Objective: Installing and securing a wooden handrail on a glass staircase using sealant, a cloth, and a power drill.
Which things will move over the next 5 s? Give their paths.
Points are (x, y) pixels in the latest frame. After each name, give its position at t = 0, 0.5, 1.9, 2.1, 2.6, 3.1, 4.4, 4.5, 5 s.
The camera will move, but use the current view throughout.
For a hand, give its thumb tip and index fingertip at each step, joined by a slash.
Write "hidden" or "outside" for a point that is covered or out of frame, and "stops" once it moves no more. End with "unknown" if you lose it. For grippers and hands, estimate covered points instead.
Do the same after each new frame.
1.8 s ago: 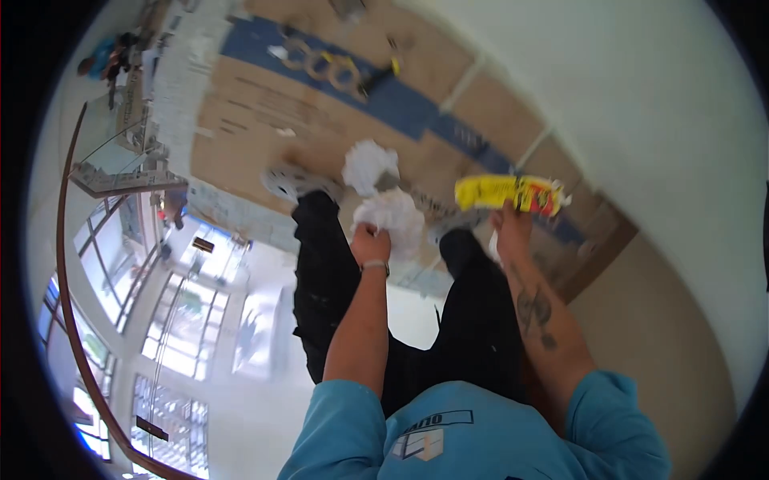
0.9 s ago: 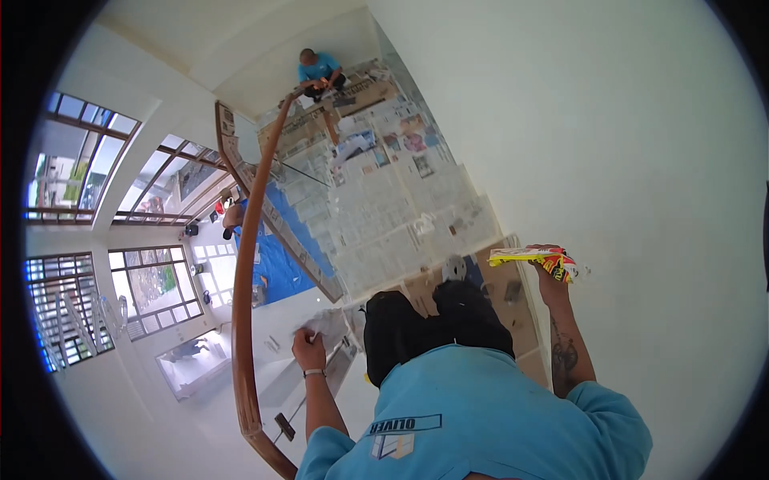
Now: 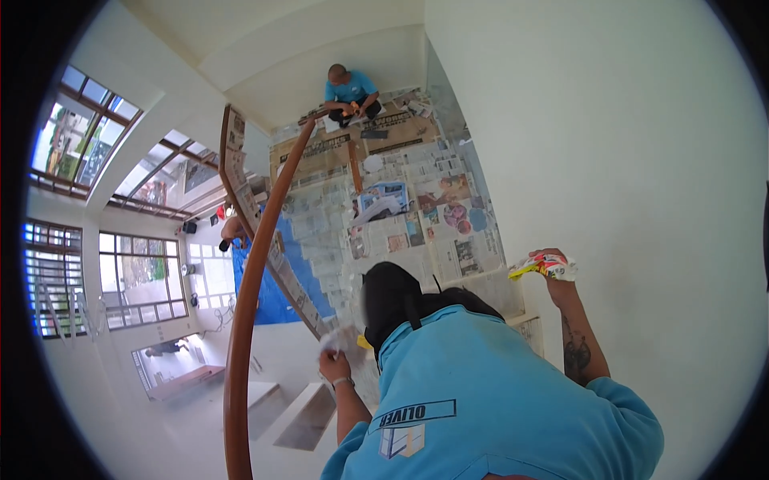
yellow wood glue pouch: (543, 266) (513, 154) (395, 95) (381, 124) (385, 158) (393, 161) (392, 160) (392, 160) (389, 169)
round white cloth: (341, 344) (360, 249) (413, 174) (420, 175) (428, 170) stops
left hand: (340, 354)/(334, 355) (357, 243)/(353, 244) (405, 163)/(403, 165) (414, 165)/(413, 167) (419, 163)/(419, 165) (394, 155)/(395, 158) (393, 156)/(391, 158) (392, 155)/(391, 158) (393, 166)/(390, 166)
right hand: (538, 269)/(539, 258) (510, 152)/(509, 146) (395, 96)/(392, 96) (382, 122)/(380, 124) (387, 156)/(385, 160) (396, 157)/(392, 163) (391, 155)/(392, 164) (391, 155)/(392, 164) (390, 170)/(387, 174)

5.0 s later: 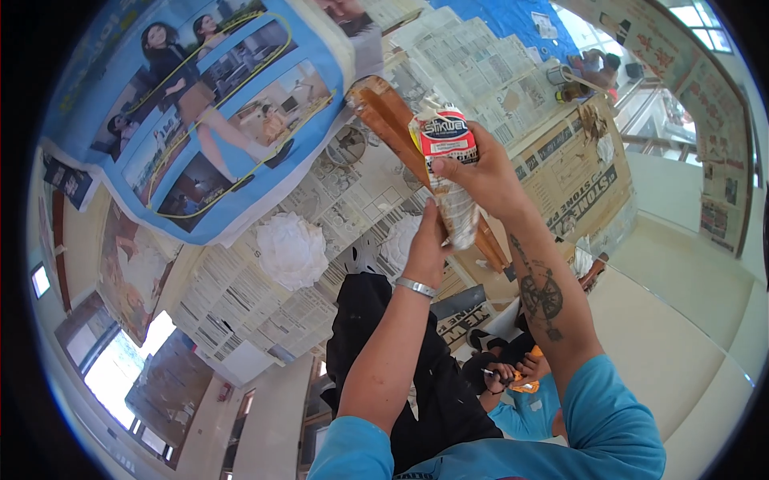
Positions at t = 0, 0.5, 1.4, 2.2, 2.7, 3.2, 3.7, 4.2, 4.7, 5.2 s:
yellow wood glue pouch: (451, 174) (403, 139) (406, 134) (423, 157) (420, 159) (423, 165) (417, 161) (408, 165) stops
left hand: (434, 200)/(455, 198) (438, 183)/(455, 183) (431, 185)/(445, 186) (426, 159)/(428, 154) (437, 164)/(436, 157) (433, 175)/(431, 163) (419, 175)/(428, 170) (422, 180)/(426, 170) (422, 182)/(430, 175) (417, 174)/(430, 175)
right hand: (434, 163)/(445, 128) (396, 151)/(391, 120) (395, 142)/(406, 117) (453, 209)/(452, 190) (456, 202)/(451, 196) (428, 179)/(451, 148) (421, 167)/(420, 148) (396, 150)/(402, 141) (398, 153)/(398, 141) (404, 137)/(403, 130)

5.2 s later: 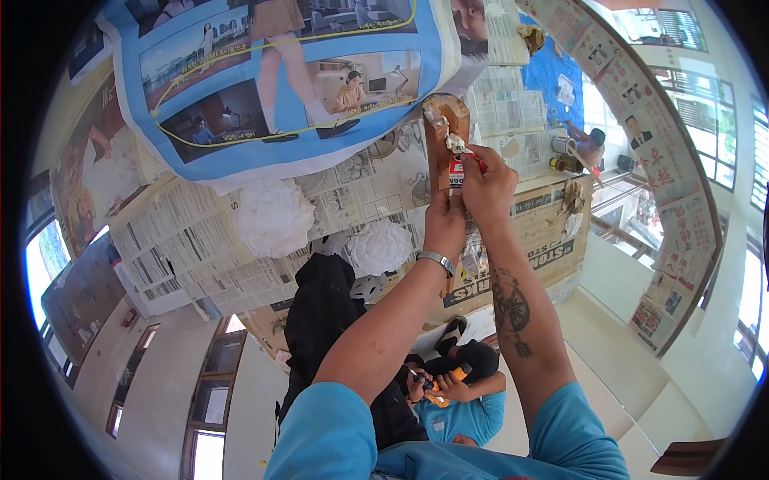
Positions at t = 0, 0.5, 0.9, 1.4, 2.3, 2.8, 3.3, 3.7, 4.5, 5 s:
yellow wood glue pouch: (457, 174) (468, 177) (480, 182) (473, 184) (470, 175) (462, 170) (460, 169) (456, 152) (451, 164) (446, 169)
left hand: (455, 190)/(464, 194) (457, 187)/(463, 186) (485, 187)/(485, 182) (491, 195)/(489, 186) (484, 177)/(485, 182) (475, 170)/(469, 166) (458, 197)/(456, 190) (453, 250)/(445, 245) (445, 252)/(443, 244) (436, 248)/(438, 242)
right hand: (471, 155)/(470, 148) (465, 192)/(486, 169) (484, 228)/(490, 208) (478, 221)/(473, 211) (468, 214)/(469, 213) (483, 182)/(495, 178) (455, 175)/(465, 165) (454, 161)/(468, 148) (456, 168)/(467, 160) (452, 167)/(455, 176)

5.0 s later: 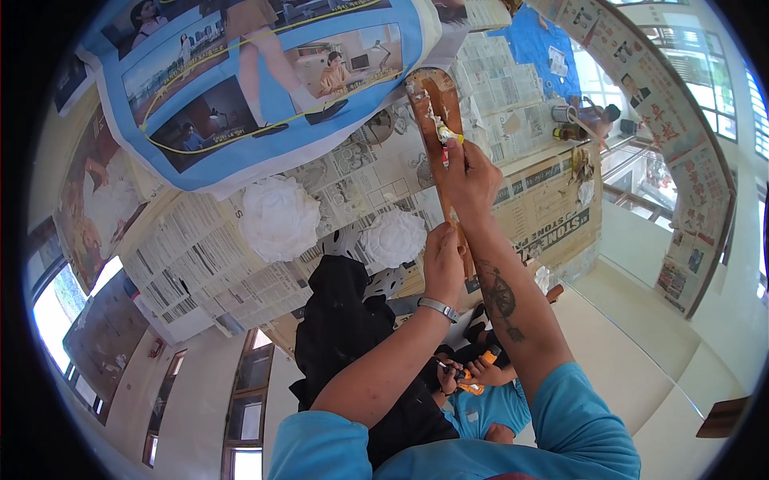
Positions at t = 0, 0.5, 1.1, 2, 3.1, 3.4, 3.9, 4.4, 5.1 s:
yellow wood glue pouch: (447, 143) (444, 141) (457, 164) (477, 174) (473, 149) (470, 153) (467, 148) (470, 175) (459, 150)
left hand: (448, 227)/(451, 221) (444, 227)/(448, 222) (451, 202)/(432, 191) (487, 164)/(490, 179) (494, 149)/(495, 167) (486, 143)/(488, 158) (481, 149)/(481, 161) (474, 154)/(478, 154) (449, 233)/(450, 234)
right hand: (453, 139)/(458, 149) (449, 138)/(457, 138) (463, 144)/(465, 149) (478, 222)/(471, 223) (493, 219)/(486, 211) (491, 223)/(486, 216) (487, 226)/(485, 217) (478, 158)/(477, 153) (457, 162)/(473, 170)

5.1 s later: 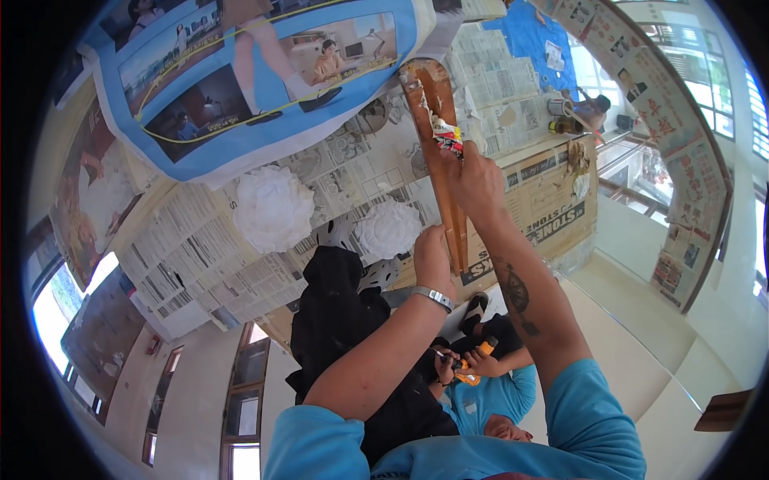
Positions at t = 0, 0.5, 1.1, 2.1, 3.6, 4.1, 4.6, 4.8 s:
yellow wood glue pouch: (449, 140) (449, 136) (453, 129) (451, 121) (453, 86) (483, 112) (502, 154) (478, 176)
left hand: (441, 222)/(442, 224) (437, 230)/(437, 230) (445, 228)/(444, 229) (437, 213)/(437, 214) (436, 217)/(434, 219) (434, 228)/(430, 221) (422, 226)/(423, 226) (408, 222)/(410, 220)
right hand: (448, 152)/(464, 160) (452, 150)/(462, 159) (455, 133)/(464, 144) (454, 123)/(463, 133) (454, 82)/(462, 83) (494, 100)/(494, 105) (569, 128)/(535, 117) (558, 141)/(523, 138)

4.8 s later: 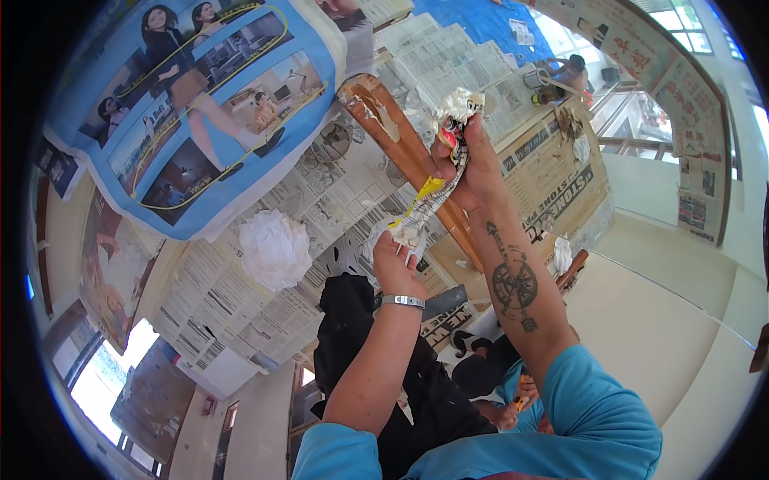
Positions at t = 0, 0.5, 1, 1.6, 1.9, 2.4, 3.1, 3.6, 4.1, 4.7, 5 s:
yellow wood glue pouch: (442, 174) (441, 164) (427, 152) (434, 143) (372, 131) (221, 66) (237, 62) stops
left hand: (384, 234)/(391, 231) (385, 231)/(387, 231) (380, 231)/(385, 230) (371, 239)/(375, 235) (342, 250)/(348, 247) (318, 255)/(327, 250) (330, 239)/(337, 235) (369, 225)/(369, 223) (400, 158)/(381, 149) (393, 174)/(378, 162) (407, 191)/(389, 178)
right hand: (481, 113)/(445, 123) (440, 154)/(437, 157) (424, 154)/(433, 149) (431, 121)/(430, 116) (364, 67)/(334, 67) (247, 13)/(216, 18) (387, 110)/(379, 83) (394, 132)/(380, 101) (415, 153)/(401, 117) (467, 203)/(448, 175) (477, 211)/(460, 188)

